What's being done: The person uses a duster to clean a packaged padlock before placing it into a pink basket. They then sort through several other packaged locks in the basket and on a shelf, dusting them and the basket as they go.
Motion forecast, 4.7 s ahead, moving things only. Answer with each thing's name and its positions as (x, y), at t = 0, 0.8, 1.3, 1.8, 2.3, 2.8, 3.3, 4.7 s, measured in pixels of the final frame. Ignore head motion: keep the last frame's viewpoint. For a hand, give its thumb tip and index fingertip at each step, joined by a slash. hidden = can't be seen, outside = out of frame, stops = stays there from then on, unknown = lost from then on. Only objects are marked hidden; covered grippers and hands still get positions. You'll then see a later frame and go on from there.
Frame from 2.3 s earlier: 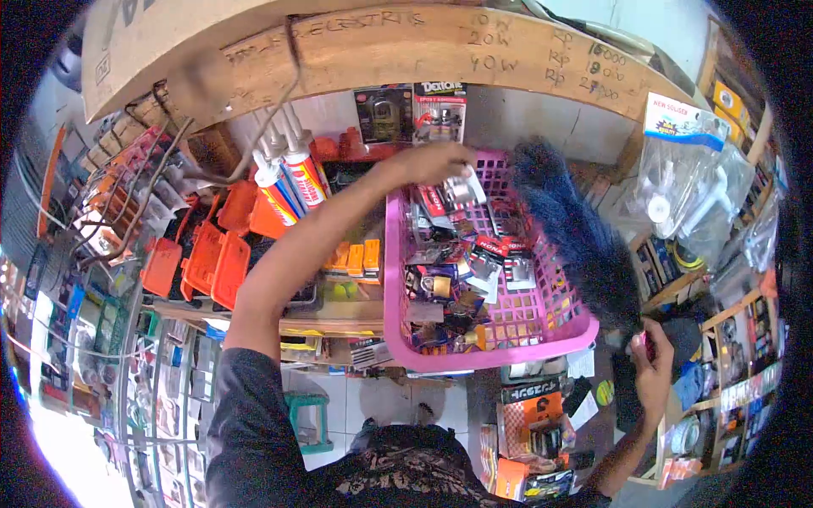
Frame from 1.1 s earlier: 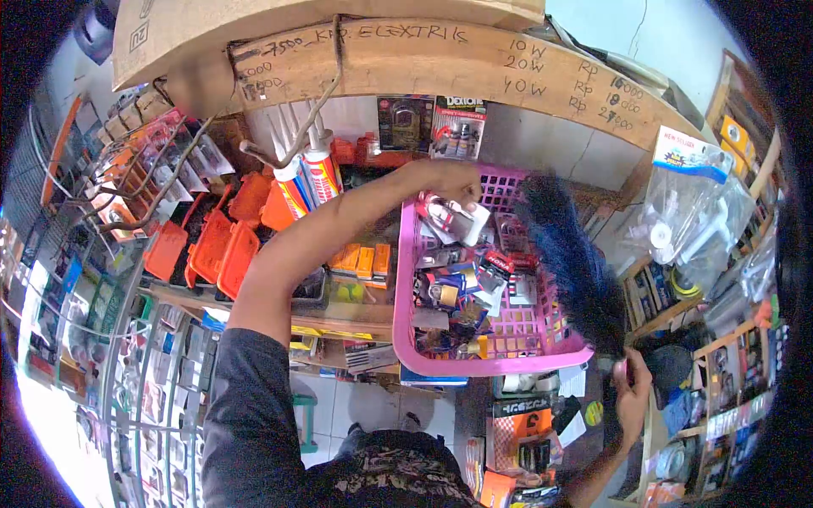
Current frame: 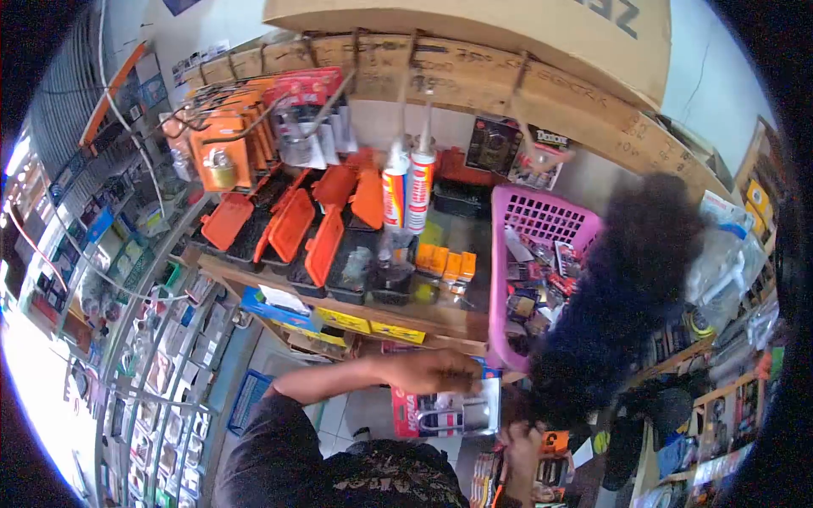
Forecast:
dark blue-black feather duster: (607, 311) (407, 354) (323, 346) (264, 363) (261, 365) (259, 365) (240, 381) (251, 353)
large silver padlock in red-white pack: (445, 408) (299, 416) (270, 393) (230, 383) (250, 391) (204, 358) hidden (248, 393)
left hand: (475, 390)/(473, 388) (245, 422)/(313, 380) (227, 390)/(269, 369) (205, 361)/(239, 361) (225, 365)/(254, 363) (188, 347)/(206, 329) (202, 347)/(218, 324) (240, 358)/(259, 357)
right hand: (504, 423)/(508, 419) (340, 418)/(347, 417) (321, 419)/(311, 430) (306, 421)/(325, 437) (305, 424)/(321, 434) (298, 430)/(318, 443) (293, 424)/(314, 437) (299, 400)/(318, 412)

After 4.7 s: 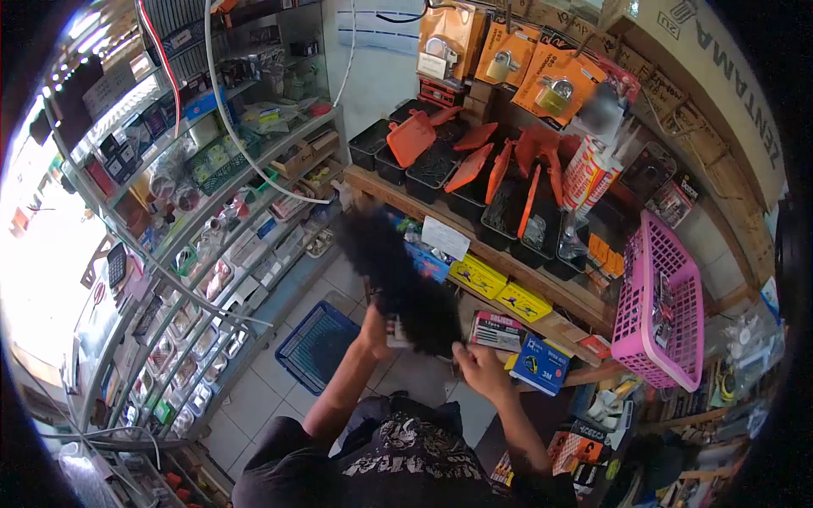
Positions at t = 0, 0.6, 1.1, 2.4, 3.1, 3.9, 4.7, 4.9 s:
dark blue-black feather duster: (406, 286) (374, 331) (387, 353) (391, 318) (388, 319) (384, 313) (421, 314) (515, 290)
large silver padlock in red-white pack: (395, 330) (331, 253) (405, 307) (393, 272) (400, 279) (348, 248) (366, 271) (358, 275)
left hand: (401, 288)/(423, 293) (359, 282)/(382, 271) (390, 281)/(416, 280) (349, 280)/(382, 268) (353, 287)/(387, 276) (384, 268)/(353, 249) (358, 260)/(370, 256) (348, 267)/(357, 262)
right hand: (455, 349)/(463, 366) (435, 387)/(443, 407) (474, 368)/(494, 377) (437, 374)/(450, 391) (438, 370)/(445, 388) (431, 372)/(441, 391) (451, 378)/(461, 397) (535, 379)/(529, 397)

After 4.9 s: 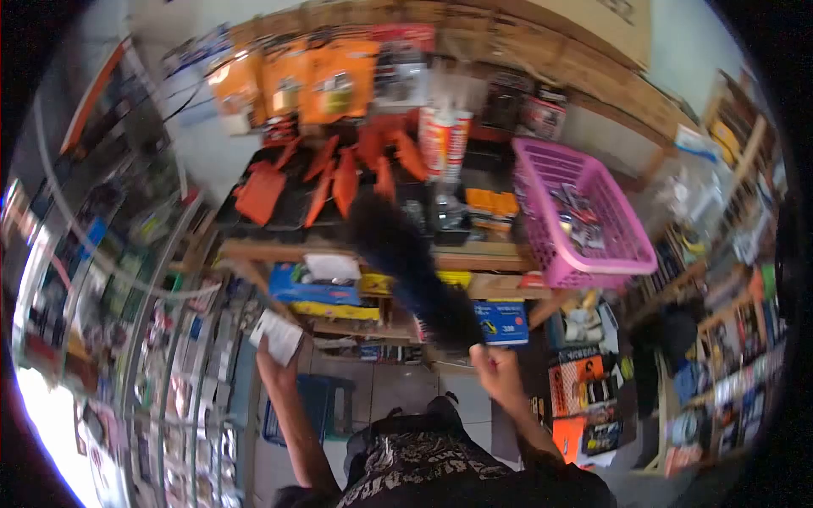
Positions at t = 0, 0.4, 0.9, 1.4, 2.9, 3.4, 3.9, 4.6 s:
dark blue-black feather duster: (417, 279) (619, 216) (592, 215) (600, 223) stops
large silver padlock in red-white pack: (276, 337) (306, 326) (360, 340) (393, 364) (382, 110) (404, 109) (405, 84) (395, 80)
left hand: (263, 334)/(270, 326) (289, 322)/(304, 308) (336, 327)/(356, 318) (375, 358)/(386, 342) (358, 147)/(363, 106) (352, 141)/(357, 91) (352, 143)/(364, 85) (359, 148)/(362, 92)
right hand: (474, 350)/(482, 367) (652, 274)/(654, 286) (591, 244)/(598, 221) (395, 393)/(398, 363) (388, 131)/(380, 115) (411, 119)/(403, 118) (410, 94)/(406, 89) (397, 98)/(411, 94)

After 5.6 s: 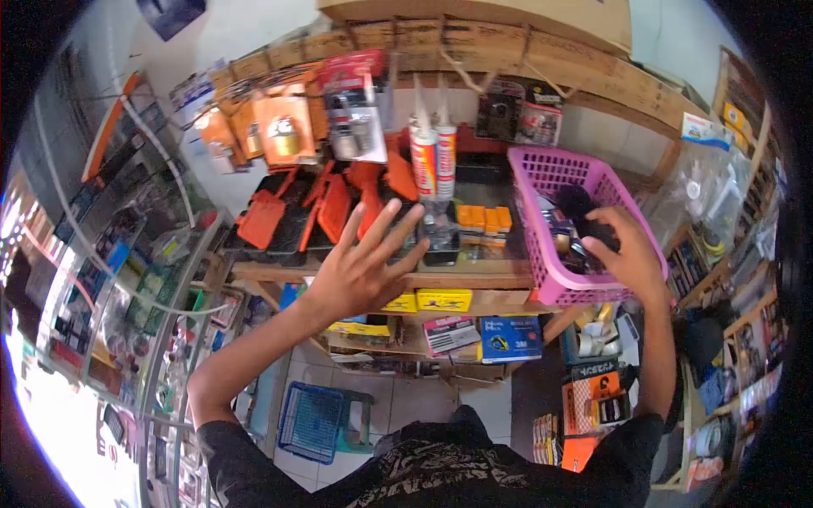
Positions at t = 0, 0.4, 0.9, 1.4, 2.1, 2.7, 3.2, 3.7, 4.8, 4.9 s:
dark blue-black feather duster: (587, 218) (615, 225) (664, 242) (675, 257) (669, 269) (547, 340) (452, 329) (395, 339) (367, 345) (377, 349)
smaller silver padlock in red-white pack: hidden (568, 188) (544, 203) (548, 193) (578, 171) (500, 353) (469, 406) (422, 408) (379, 415) (385, 418)
left hand: (406, 281)/(427, 244) (543, 238)/(560, 208) (531, 205)/(540, 199) (540, 184)/(545, 183) (575, 160)/(570, 163) (468, 355)/(474, 343) (437, 403)/(434, 400) (402, 403)/(406, 386) (351, 394)/(383, 395) (354, 398)/(388, 399)
right hand: (590, 243)/(595, 217) (650, 251)/(649, 236) (703, 292)/(704, 287) (702, 304)/(704, 299) (689, 329)/(692, 324) (615, 383)/(608, 371) (503, 372)/(486, 352) (439, 398)/(430, 382) (400, 404)/(399, 402) (411, 407)/(411, 405)

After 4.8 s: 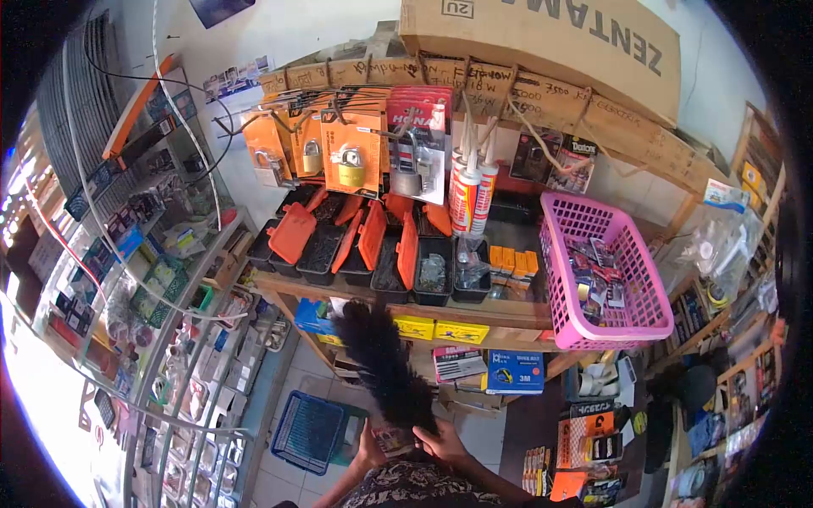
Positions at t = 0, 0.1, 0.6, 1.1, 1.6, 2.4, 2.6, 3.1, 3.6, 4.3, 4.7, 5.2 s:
dark blue-black feather duster: (387, 371) (396, 375) (434, 367) (407, 377) (403, 366) (411, 364) (403, 384) (393, 378) (396, 375) (396, 375) (389, 378) (382, 382)
smaller silver padlock in red-white pack: (391, 438) (396, 441) (379, 395) hidden hidden hidden (349, 333) hidden hidden (345, 322) (355, 337) (367, 354)
left hand: (365, 415)/(395, 418) (366, 419)/(398, 422) (342, 379)/(382, 370) (345, 336)/(388, 320) (368, 346)/(398, 335) (357, 345)/(398, 338) (316, 334)/(368, 317) (330, 328)/(370, 306) (402, 349)/(373, 314) (323, 329)/(354, 311) (329, 333)/(359, 312) (327, 343)/(347, 320)
right hand: (415, 429)/(413, 427) (424, 433)/(423, 431) (458, 427)/(457, 435) (462, 426)/(459, 412) (455, 422)/(451, 408) (459, 413)/(453, 401) (466, 425)/(460, 414) (455, 425)/(451, 413) (460, 423)/(456, 412) (460, 421)/(456, 411) (453, 423)/(454, 424) (446, 429)/(443, 418)

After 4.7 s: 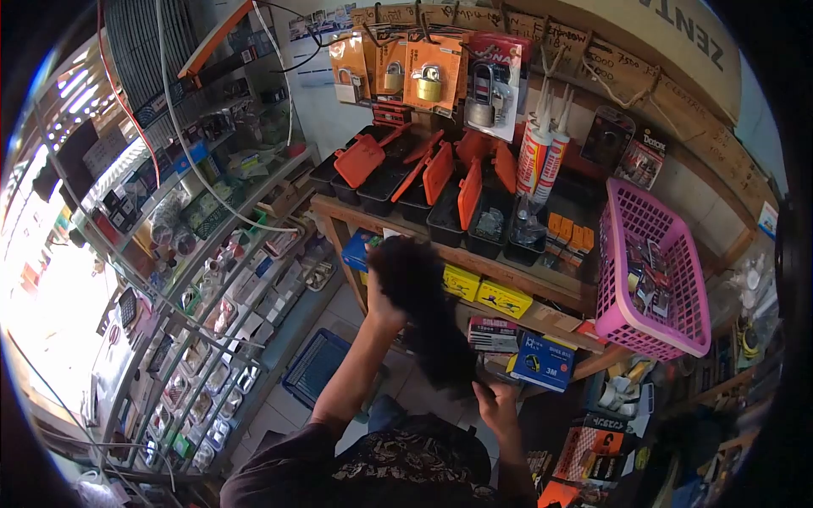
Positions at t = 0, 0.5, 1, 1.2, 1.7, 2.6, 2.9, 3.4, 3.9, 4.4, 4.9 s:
dark blue-black feather duster: (423, 317) (414, 322) (440, 299) (427, 331) (469, 316) (448, 335) (419, 357) (425, 330) (432, 307) (410, 326) (401, 341)
smaller silver padlock in red-white pack: (400, 262) (408, 283) (415, 304) (376, 269) (402, 311) (379, 279) (385, 273) (375, 271) (374, 269) stops
left hand: (376, 249)/(410, 234) (370, 265)/(395, 249) (397, 281)/(430, 284) (358, 262)/(396, 258) (381, 286)/(405, 281) (341, 260)/(386, 249) (345, 258)/(393, 247) (359, 259)/(404, 248) (400, 285)/(426, 270) (362, 268)/(401, 259) (351, 269)/(393, 258)
right hand: (474, 381)/(474, 384) (465, 389)/(464, 377) (478, 371)/(480, 371) (485, 387)/(487, 387) (498, 378)/(492, 386) (484, 400)/(483, 397) (481, 404)/(477, 397) (472, 394)/(470, 389) (463, 375)/(462, 374) (448, 383)/(447, 379) (442, 394)/(442, 397)

